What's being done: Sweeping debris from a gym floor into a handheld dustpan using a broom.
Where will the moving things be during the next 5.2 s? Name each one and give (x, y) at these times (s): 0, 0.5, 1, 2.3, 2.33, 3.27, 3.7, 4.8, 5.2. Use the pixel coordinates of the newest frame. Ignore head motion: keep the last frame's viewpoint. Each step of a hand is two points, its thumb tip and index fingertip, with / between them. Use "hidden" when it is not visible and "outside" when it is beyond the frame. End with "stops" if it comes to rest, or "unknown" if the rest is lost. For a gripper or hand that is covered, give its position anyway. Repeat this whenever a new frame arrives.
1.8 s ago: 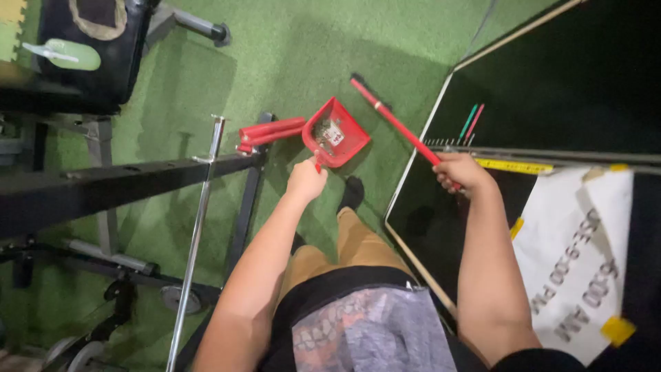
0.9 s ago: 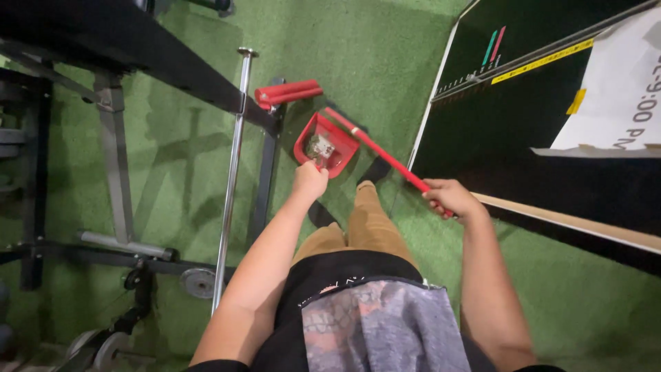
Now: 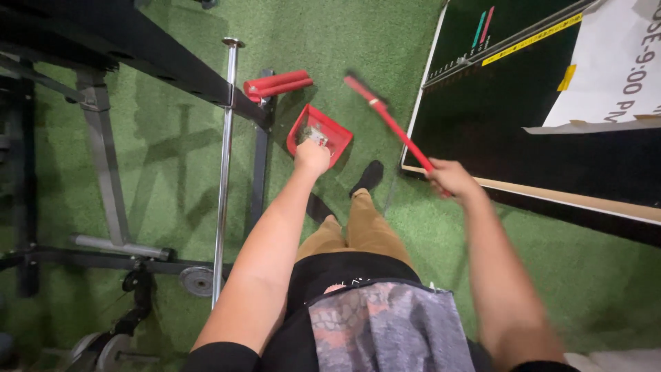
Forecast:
red dustpan: (319, 135) (319, 136) (321, 148) (308, 240) (307, 242) (301, 257) (304, 295) (345, 310) (353, 311)
red broom: (393, 124) (361, 161) (373, 137) (347, 217) (347, 213) (336, 219) (340, 179) (405, 251) (390, 318)
left hand: (323, 147)/(317, 152) (323, 146)/(318, 149) (323, 177)/(316, 175) (313, 264)/(310, 265) (312, 266)/(309, 266) (312, 291)/(309, 286) (315, 325)/(309, 319) (345, 331)/(340, 328) (351, 329)/(347, 323)
right hand: (426, 174)/(423, 173) (390, 217)/(382, 209) (394, 183)/(390, 180) (411, 228)/(399, 223) (413, 222)/(401, 216) (411, 218)/(399, 212) (362, 189)/(367, 190) (430, 283)/(428, 283) (442, 348)/(428, 330)

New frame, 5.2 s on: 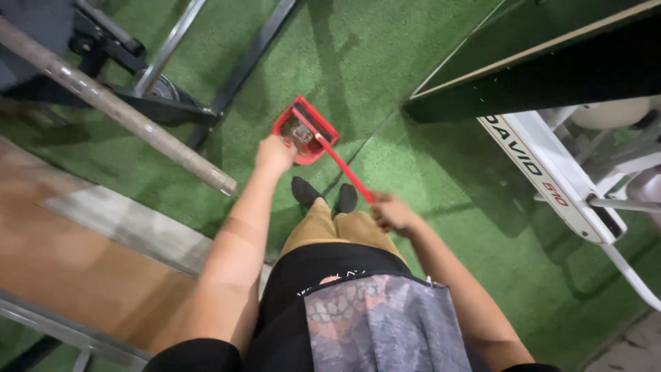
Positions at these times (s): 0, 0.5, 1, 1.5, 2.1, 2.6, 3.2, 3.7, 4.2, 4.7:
red dustpan: (304, 132) (311, 139) (297, 144) (240, 161) (209, 171) (182, 180) (172, 179) (179, 182) (262, 168) (368, 187)
red broom: (337, 159) (389, 146) (371, 162) (322, 170) (303, 154) (237, 189) (257, 127) (220, 195) (300, 224) (414, 244)
left hand: (293, 147)/(290, 145) (302, 158)/(296, 155) (267, 165)/(262, 163) (228, 183)/(227, 180) (185, 200)/(182, 192) (174, 196)/(170, 196) (169, 190)/(166, 189) (172, 193)/(173, 190) (227, 189)/(230, 174) (320, 192)/(323, 176)
right hand: (373, 209)/(366, 194) (401, 200)/(397, 198) (414, 211)/(406, 198) (323, 216)/(323, 219) (346, 197)/(340, 185) (261, 236)/(263, 235) (286, 163)/(289, 165) (263, 241)/(259, 229) (320, 276)/(314, 271) (399, 285)/(393, 284)

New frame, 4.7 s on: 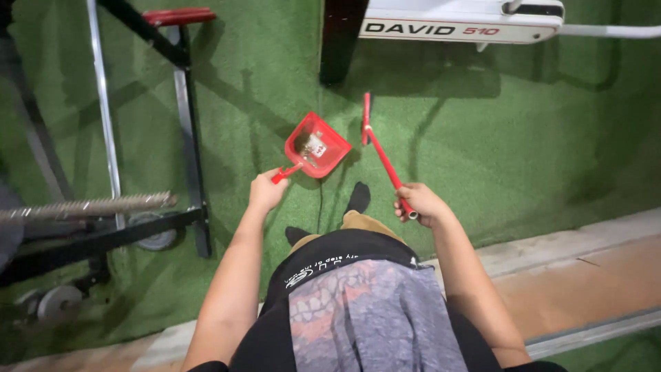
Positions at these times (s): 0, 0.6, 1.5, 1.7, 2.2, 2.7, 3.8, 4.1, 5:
red dustpan: (316, 147) (381, 112) (392, 118) (399, 126) (403, 131) (407, 131) (397, 95) (396, 91) (380, 91)
red broom: (380, 153) (483, 154) (427, 175) (457, 223) (402, 171) (476, 189) (487, 108) (475, 119) (422, 124)
left hand: (285, 180)/(279, 168) (354, 136)/(350, 126) (373, 112)/(371, 108) (377, 122)/(375, 118) (388, 130)/(392, 125) (387, 127)/(383, 123) (380, 103)/(370, 100) (381, 98)/(370, 98) (371, 97)/(361, 98)
right hand: (398, 191)/(394, 195) (491, 198)/(487, 195) (420, 237)/(420, 229) (435, 266)/(437, 263) (384, 201)/(383, 202) (468, 240)/(467, 234) (495, 150)/(492, 143) (461, 151)/(465, 152) (408, 158)/(408, 151)

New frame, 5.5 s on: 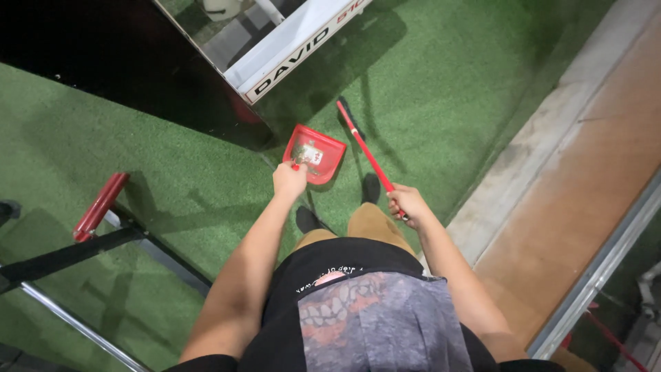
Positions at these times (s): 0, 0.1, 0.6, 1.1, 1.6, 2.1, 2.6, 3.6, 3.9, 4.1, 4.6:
red dustpan: (314, 155) (316, 147) (320, 113) (326, 97) (323, 97) (320, 96) (312, 97) (305, 165) (313, 167) (324, 166) (394, 163)
red broom: (368, 154) (373, 143) (409, 81) (385, 85) (395, 64) (376, 75) (357, 64) (385, 144) (347, 182) (367, 182) (499, 173)
left hand: (304, 165)/(296, 163) (306, 160)/(297, 158) (315, 133)/(307, 133) (320, 117)/(310, 121) (321, 115)/(310, 120) (319, 112)/(309, 118) (319, 113)/(308, 112) (303, 179)/(297, 177) (316, 181)/(309, 176) (321, 179)/(315, 172) (379, 174)/(369, 170)
right hand: (389, 194)/(385, 189) (395, 186)/(391, 180) (422, 121)/(419, 122) (425, 116)/(415, 111) (410, 97)/(407, 101) (439, 96)/(427, 90) (378, 104)/(374, 103) (396, 175)/(400, 175) (372, 220)/(366, 212) (409, 225)/(399, 211) (523, 214)/(523, 208)

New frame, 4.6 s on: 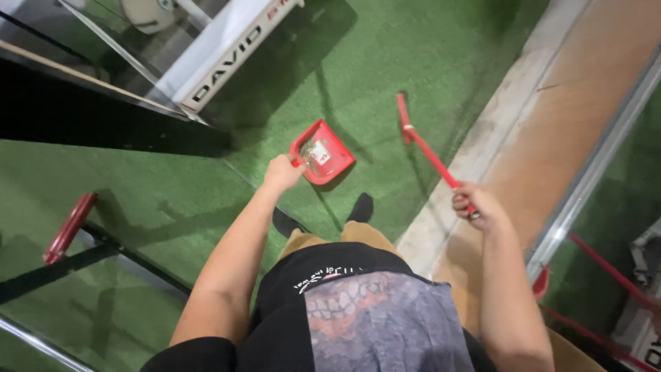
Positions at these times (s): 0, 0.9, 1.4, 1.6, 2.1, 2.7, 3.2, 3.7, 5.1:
red dustpan: (321, 153) (358, 150) (349, 149) (344, 146) (337, 140) (343, 105) (356, 97) (359, 98) (355, 91)
red broom: (428, 152) (411, 162) (427, 146) (379, 165) (369, 153) (381, 88) (389, 82) (380, 81) (389, 68)
left hand: (305, 166)/(298, 163) (354, 169)/(343, 166) (342, 167)/(333, 167) (338, 166)/(329, 167) (322, 155)/(318, 154) (343, 119)/(335, 118) (350, 115)/(328, 107) (359, 112)/(344, 106) (347, 107)/(338, 106)
right hand: (454, 191)/(455, 186) (452, 193)/(444, 185) (429, 185)/(431, 187) (384, 212)/(380, 213) (394, 192)/(388, 189) (404, 114)/(402, 120) (411, 96)/(411, 102) (417, 87)/(420, 87) (443, 72)/(440, 76)

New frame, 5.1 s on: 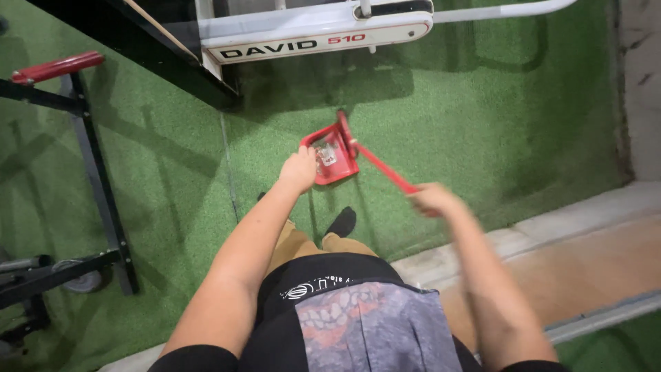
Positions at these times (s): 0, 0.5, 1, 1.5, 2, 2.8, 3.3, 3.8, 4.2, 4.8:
red dustpan: (329, 155) (322, 153) (310, 154) (281, 141) (281, 137) (356, 94) (366, 93) (362, 92) (362, 91) (355, 101)
red broom: (373, 159) (428, 162) (348, 178) (377, 164) (297, 145) (497, 110) (382, 119) (496, 81) (380, 124) (471, 117)
left hand: (314, 162)/(309, 155) (313, 165)/(305, 155) (305, 159)/(308, 165) (271, 147)/(265, 156) (274, 136)/(269, 146) (339, 106)/(330, 120) (353, 98)/(340, 104) (347, 98)/(329, 105) (351, 95)/(339, 102) (342, 101)/(331, 110)
right hand: (408, 197)/(407, 198) (424, 198)/(427, 201) (361, 229)/(359, 227) (364, 204)/(365, 208) (318, 196)/(315, 193) (496, 141)/(495, 145) (388, 165)/(386, 165) (497, 117)/(498, 123) (382, 174)/(386, 169) (476, 159)/(472, 160)

